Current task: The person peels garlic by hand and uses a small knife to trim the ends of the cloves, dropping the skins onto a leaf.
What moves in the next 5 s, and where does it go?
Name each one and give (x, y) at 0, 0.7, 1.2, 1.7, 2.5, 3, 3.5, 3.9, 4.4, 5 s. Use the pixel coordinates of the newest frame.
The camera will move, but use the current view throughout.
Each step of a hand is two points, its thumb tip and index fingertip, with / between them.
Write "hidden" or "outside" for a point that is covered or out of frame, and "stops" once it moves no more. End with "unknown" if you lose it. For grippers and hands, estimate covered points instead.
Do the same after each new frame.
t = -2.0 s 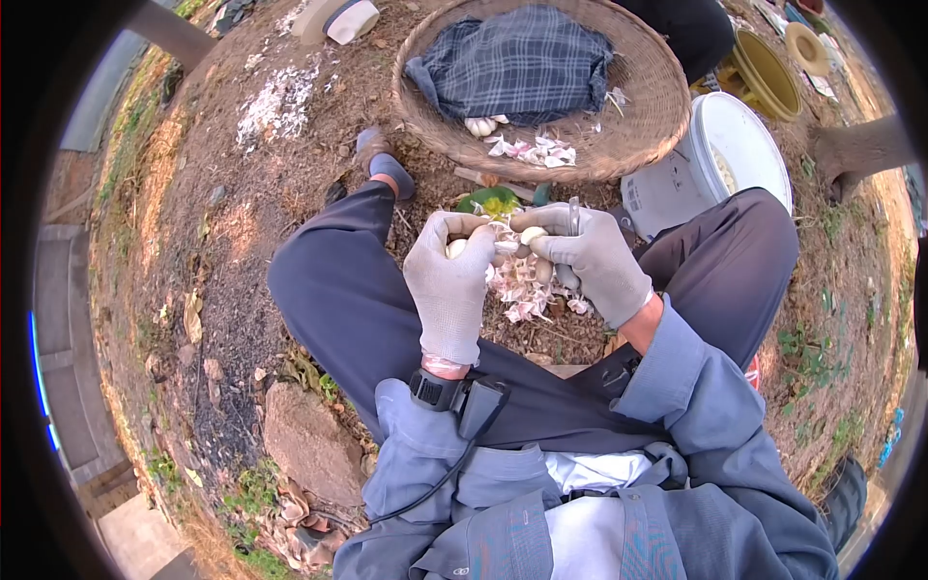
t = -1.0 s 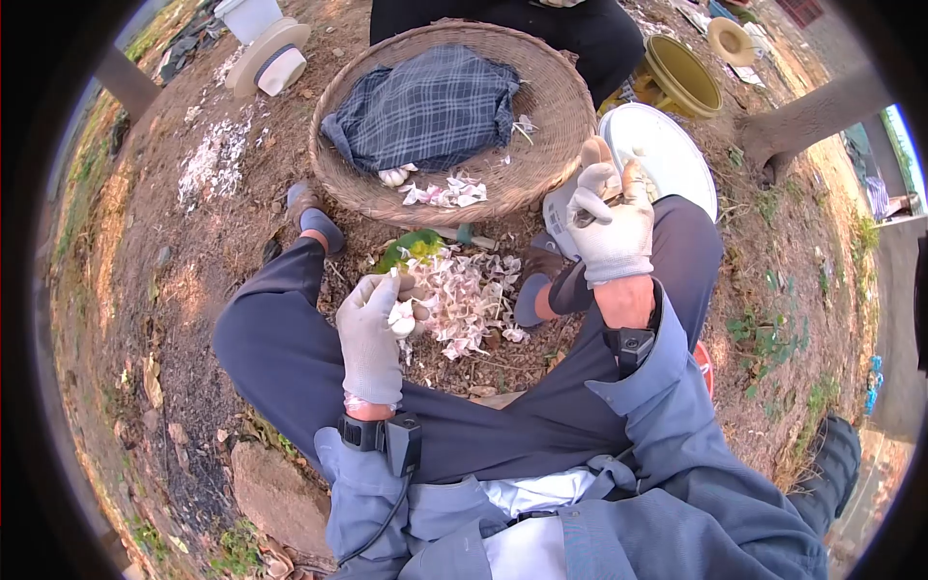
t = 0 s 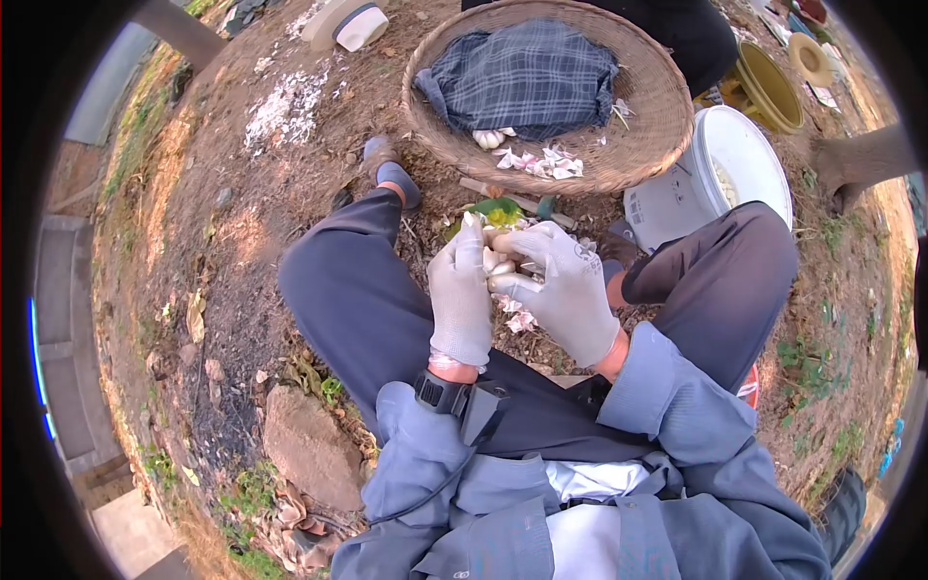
small metal knife: (594, 225) (533, 254) (572, 226) (579, 225) (567, 236) (593, 218) (598, 217) (583, 253) (577, 227) (574, 225)
partial garlic bulb: (494, 262) (509, 253) (520, 271) (523, 281) (508, 281) (492, 282) (499, 279) (499, 278) stops
garlic clove: hidden hidden (533, 253) (536, 256) (524, 250) (531, 243) (524, 244) (522, 244) (515, 240) (510, 235)
left hand: (467, 219)/(505, 239) (488, 217)/(497, 254) (502, 222)/(523, 231) (532, 253)/(533, 233) (510, 248)/(520, 240) (491, 242)/(511, 243) (504, 239)/(513, 241) (502, 240)/(509, 238) (495, 237)/(501, 234) (493, 237)/(497, 230)
right hand: (496, 284)/(500, 248) (512, 252)/(512, 244) (535, 229)/(525, 238) (542, 229)/(531, 234) (535, 247)/(531, 230) (551, 237)/(540, 232) (553, 218)/(535, 232) (608, 181)/(560, 236) (582, 197)/(553, 216) (567, 212)/(543, 213)

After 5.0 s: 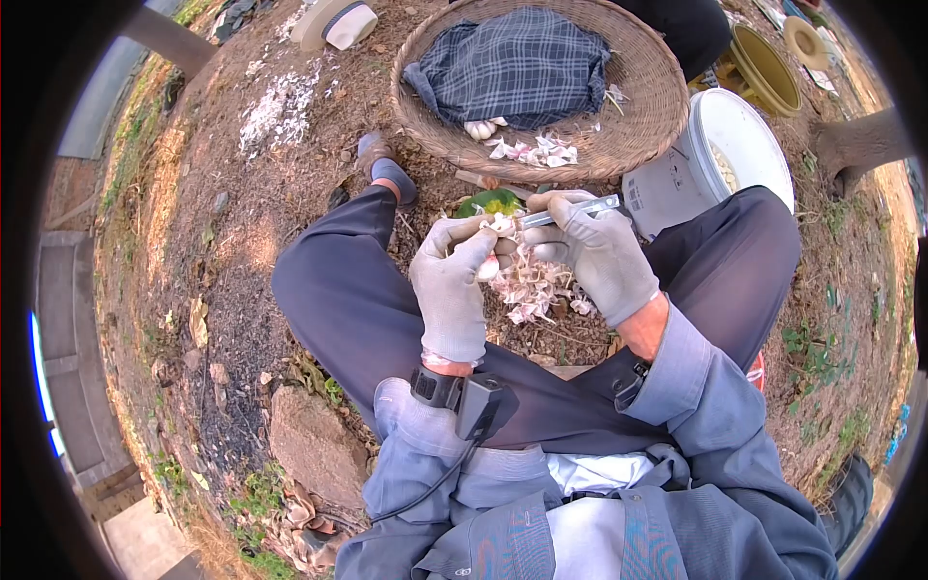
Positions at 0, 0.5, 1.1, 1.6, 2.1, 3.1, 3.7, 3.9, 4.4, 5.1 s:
partial garlic bulb: (487, 267) (494, 267) (489, 272) (488, 276) (485, 281) (491, 290) (484, 283) (484, 284) (493, 290) (500, 292)
garlic clove: (503, 226) (509, 223) (508, 228) (509, 239) (510, 246) (524, 261) (513, 247) (510, 247) (527, 251) (528, 249)
left hand: (486, 229)/(489, 221) (493, 231)/(494, 220) (481, 235)/(487, 225) (482, 238)/(492, 234) (485, 240)/(493, 240) (503, 246)/(511, 248) (491, 242)/(498, 243) (490, 241)/(495, 242) (507, 246)/(512, 250) (521, 260)/(517, 250)
right hand: (560, 200)/(536, 202) (572, 196)/(542, 201) (542, 210)/(530, 211) (565, 194)/(543, 202) (556, 203)/(538, 213) (562, 204)/(535, 224) (558, 201)/(540, 210) (526, 232)/(518, 222) (536, 223)/(523, 232) (537, 229)/(534, 232)

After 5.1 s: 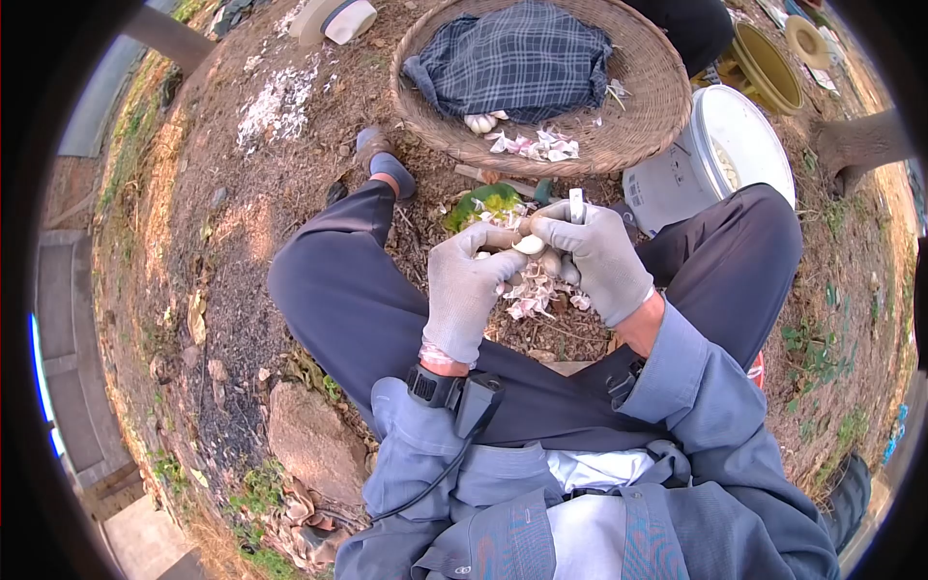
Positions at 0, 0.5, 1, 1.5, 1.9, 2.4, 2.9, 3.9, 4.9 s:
small metal knife: (577, 210) (577, 209) (569, 215) (573, 218) (567, 221) (577, 213) (710, 187) (579, 221) (549, 251)
partial garlic bulb: (500, 287) (503, 287) (500, 297) (504, 291) (489, 281) (472, 269) (485, 275) (490, 264) hidden
left hand: (521, 255)/(517, 245) (516, 244)/(522, 241) (517, 253)/(525, 258) (513, 248)/(521, 250) (511, 245)/(517, 251) (465, 224)/(475, 226) (488, 234)/(494, 233) (453, 208)/(504, 224) (476, 228)/(506, 223)
right hand: (538, 223)/(535, 227) (542, 215)/(535, 224) (537, 224)/(525, 237) (535, 221)/(535, 231) (527, 235)/(523, 238) (542, 228)/(520, 217) (746, 147)/(718, 113) (541, 221)/(536, 204) (496, 276)/(497, 249)

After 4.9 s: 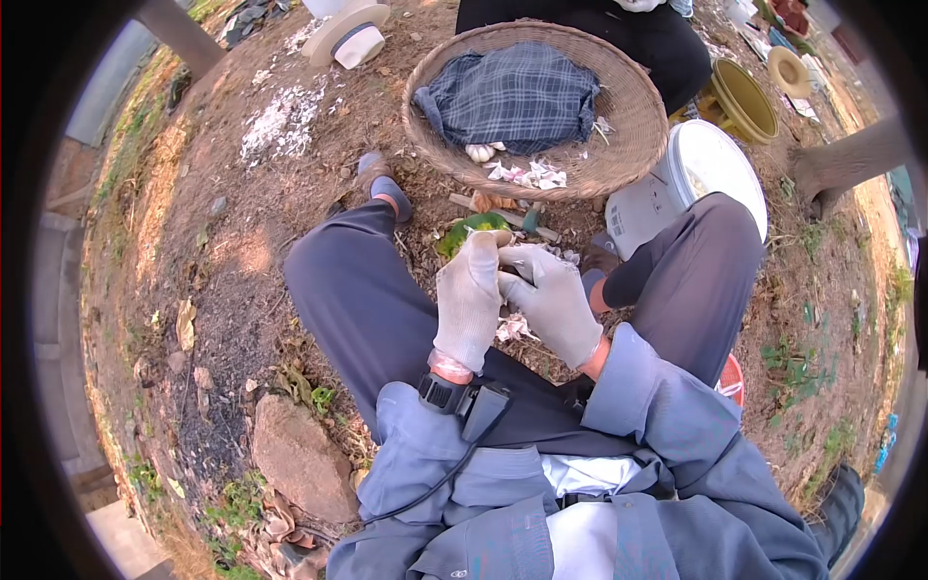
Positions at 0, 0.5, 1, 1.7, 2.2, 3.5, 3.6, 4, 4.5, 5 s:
small metal knife: (541, 262) (528, 275) (542, 281) (536, 271) (538, 266) (567, 250) (569, 249) (579, 250) (574, 259) (567, 249)
partial garlic bulb: hidden hidden hidden hidden hidden (514, 295) (517, 300) (507, 298) (493, 296) (487, 291)
garlic clove: hidden hidden hidden hidden hidden (530, 272) (534, 272) (526, 275) (517, 268) (509, 263)
left hand: (482, 235)/(503, 238) (506, 244)/(509, 255) (543, 254)/(530, 263) (516, 247)/(507, 269) (522, 249)/(511, 261) (525, 257)/(521, 249) (529, 265)/(528, 258) (514, 264)/(517, 260) (502, 259)/(505, 251) (493, 253)/(494, 243)
right hand: (495, 281)/(495, 259) (498, 281)/(498, 271) (523, 274)/(517, 272) (520, 272)/(522, 274) (523, 262)/(521, 266) (537, 252)/(520, 252) (540, 249)/(527, 243) (550, 243)/(531, 258) (613, 212)/(556, 237) (555, 237)/(540, 234)

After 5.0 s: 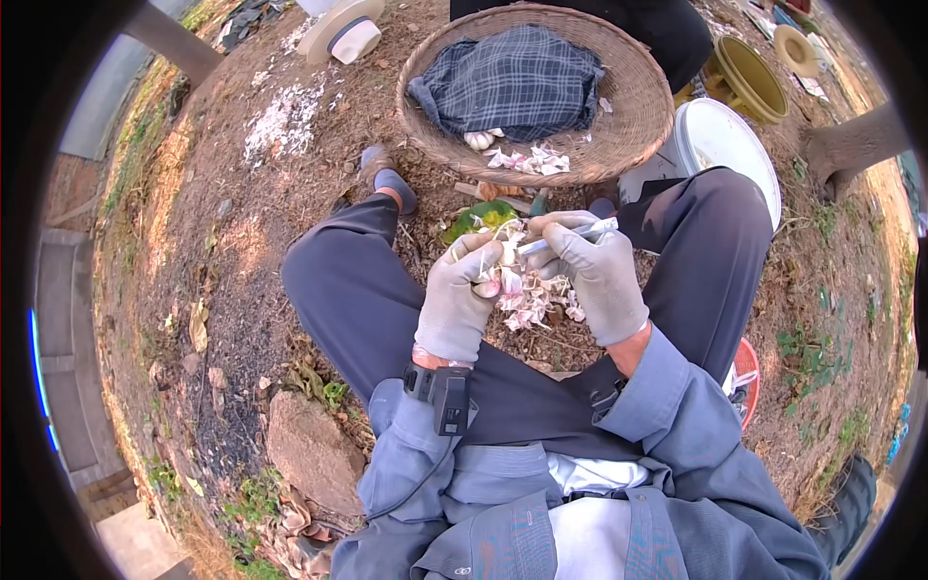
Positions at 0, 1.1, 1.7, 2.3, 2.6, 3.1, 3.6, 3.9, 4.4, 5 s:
garlic clove: (509, 254) (509, 255) (512, 258) (516, 272) (513, 268) (510, 269) (514, 270) (515, 278) (503, 273) (507, 271)
left hand: (492, 244)/(493, 233) (489, 249)/(494, 234) (495, 251)/(497, 239) (509, 259)/(506, 244) (504, 255)/(502, 239) (497, 253)/(503, 240) (502, 250)/(509, 243) (508, 249)/(515, 257) (492, 242)/(499, 254) (497, 243)/(503, 252)
right hand: (553, 226)/(538, 223) (558, 233)/(536, 224) (532, 253)/(527, 241) (529, 267)/(526, 254) (527, 263)/(522, 250) (531, 265)/(523, 252) (539, 253)/(530, 244) (535, 254)/(528, 247) (583, 203)/(542, 215) (560, 223)/(541, 224)

